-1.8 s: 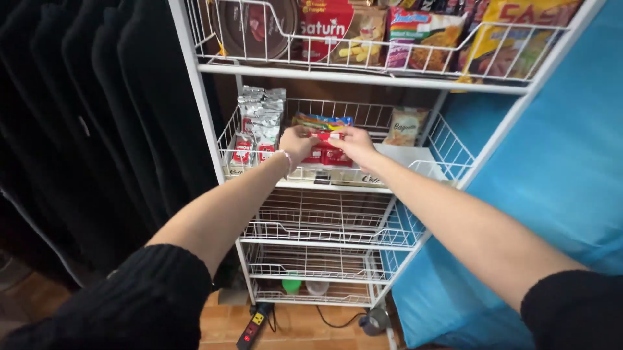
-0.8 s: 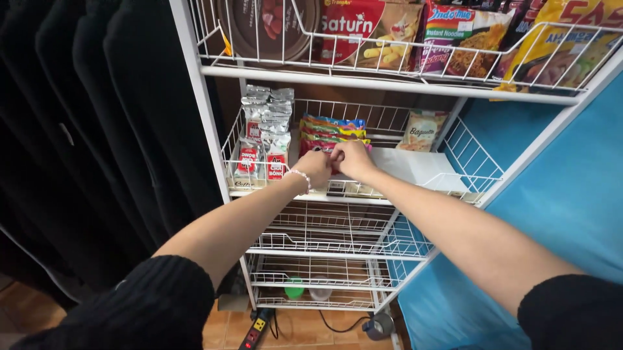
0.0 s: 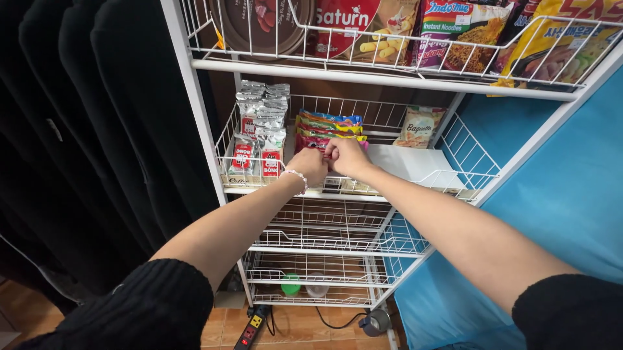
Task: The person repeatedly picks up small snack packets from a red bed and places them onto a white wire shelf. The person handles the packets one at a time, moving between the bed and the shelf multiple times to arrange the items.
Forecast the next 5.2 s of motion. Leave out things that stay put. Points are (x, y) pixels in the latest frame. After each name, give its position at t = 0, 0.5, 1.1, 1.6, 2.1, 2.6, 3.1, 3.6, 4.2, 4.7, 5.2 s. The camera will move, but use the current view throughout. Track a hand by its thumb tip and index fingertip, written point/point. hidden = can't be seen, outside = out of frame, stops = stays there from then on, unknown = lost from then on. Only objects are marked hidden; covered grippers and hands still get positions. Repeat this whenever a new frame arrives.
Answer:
small red snack packet: (327, 158) (334, 177) (334, 177) hidden hidden hidden hidden hidden hidden hidden hidden
left hand: (325, 165)/(320, 169) (329, 171)/(326, 175) (394, 202)/(393, 202) outside outside outside outside outside outside outside outside
right hand: (327, 166)/(325, 157) (340, 154)/(337, 147) (395, 175)/(393, 168) outside outside outside outside outside outside outside outside

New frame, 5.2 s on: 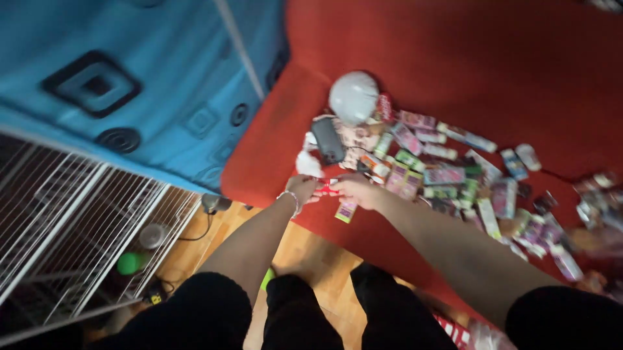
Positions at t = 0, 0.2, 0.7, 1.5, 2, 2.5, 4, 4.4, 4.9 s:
small red snack packet: (327, 187) (283, 197) (187, 214) outside outside outside outside outside outside
left hand: (321, 186)/(317, 180) (282, 199)/(282, 200) (185, 212)/(191, 208) outside outside outside outside outside outside
right hand: (329, 190)/(335, 178) (286, 196)/(288, 187) (186, 206)/(192, 200) outside outside outside outside stops

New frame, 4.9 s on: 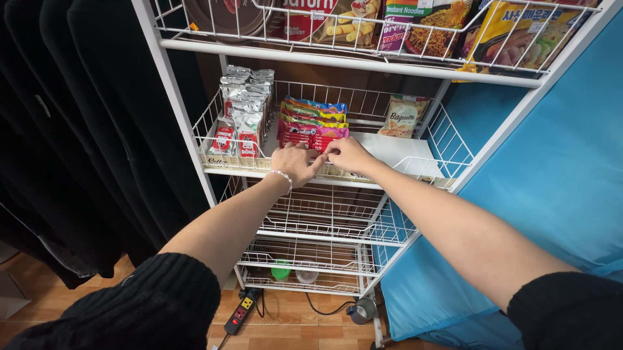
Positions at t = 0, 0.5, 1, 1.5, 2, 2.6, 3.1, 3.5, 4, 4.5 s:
left hand: (322, 156)/(317, 160) (323, 158)/(314, 165) (321, 162)/(313, 168) (318, 164)/(310, 171) (318, 161)/(310, 167) (316, 162)/(308, 169) (335, 216)/(348, 190) outside outside outside
right hand: (328, 157)/(322, 157) (328, 158)/(324, 161) (327, 160)/(324, 164) (324, 162)/(320, 167) (323, 161)/(320, 166) (323, 161)/(319, 166) (361, 189)/(353, 181) outside outside outside

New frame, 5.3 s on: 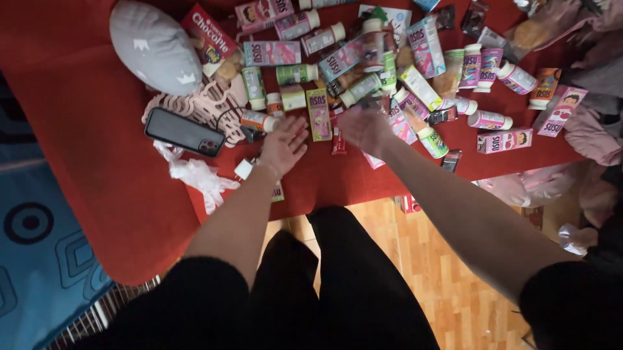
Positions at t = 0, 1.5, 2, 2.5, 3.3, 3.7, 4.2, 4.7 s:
small red snack packet: (338, 139) outside outside outside outside outside outside outside
left hand: (292, 137)/(293, 117) outside outside outside outside outside outside outside
right hand: (360, 113)/(348, 111) outside outside outside outside outside outside outside

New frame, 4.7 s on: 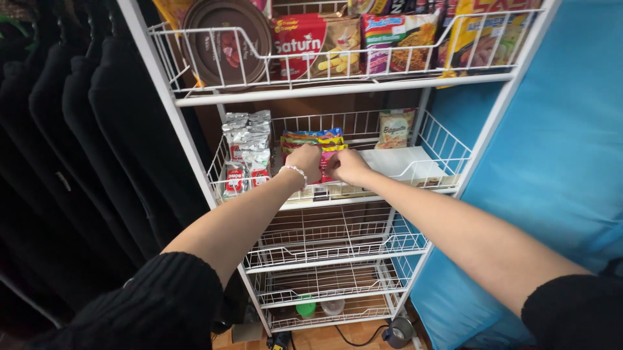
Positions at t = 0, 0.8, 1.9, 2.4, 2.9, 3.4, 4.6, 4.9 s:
small red snack packet: hidden hidden outside outside outside outside (381, 187) (346, 172)
left hand: (316, 174)/(317, 164) (484, 300)/(479, 298) outside outside outside outside (366, 186)/(362, 178) (332, 171)/(335, 171)
right hand: (324, 173)/(325, 172) (490, 309)/(486, 299) outside outside outside outside (400, 187)/(398, 177) (363, 170)/(359, 163)

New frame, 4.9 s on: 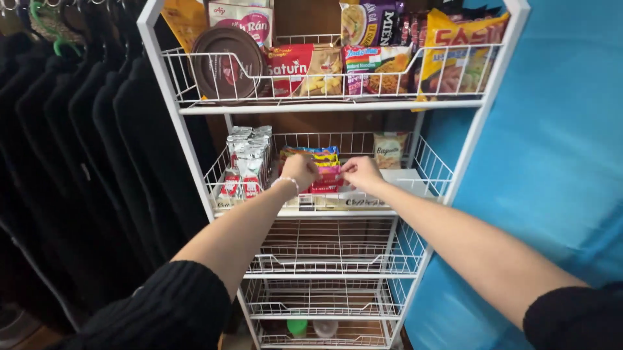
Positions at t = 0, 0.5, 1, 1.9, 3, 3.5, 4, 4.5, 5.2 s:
left hand: (318, 175)/(320, 176) (313, 184)/(310, 181) (319, 189)/(304, 173) (343, 182)/(330, 178) outside outside outside outside outside
right hand: (341, 175)/(339, 170) (342, 187)/(336, 185) (340, 187)/(339, 186) (355, 174)/(355, 173) outside outside outside outside outside

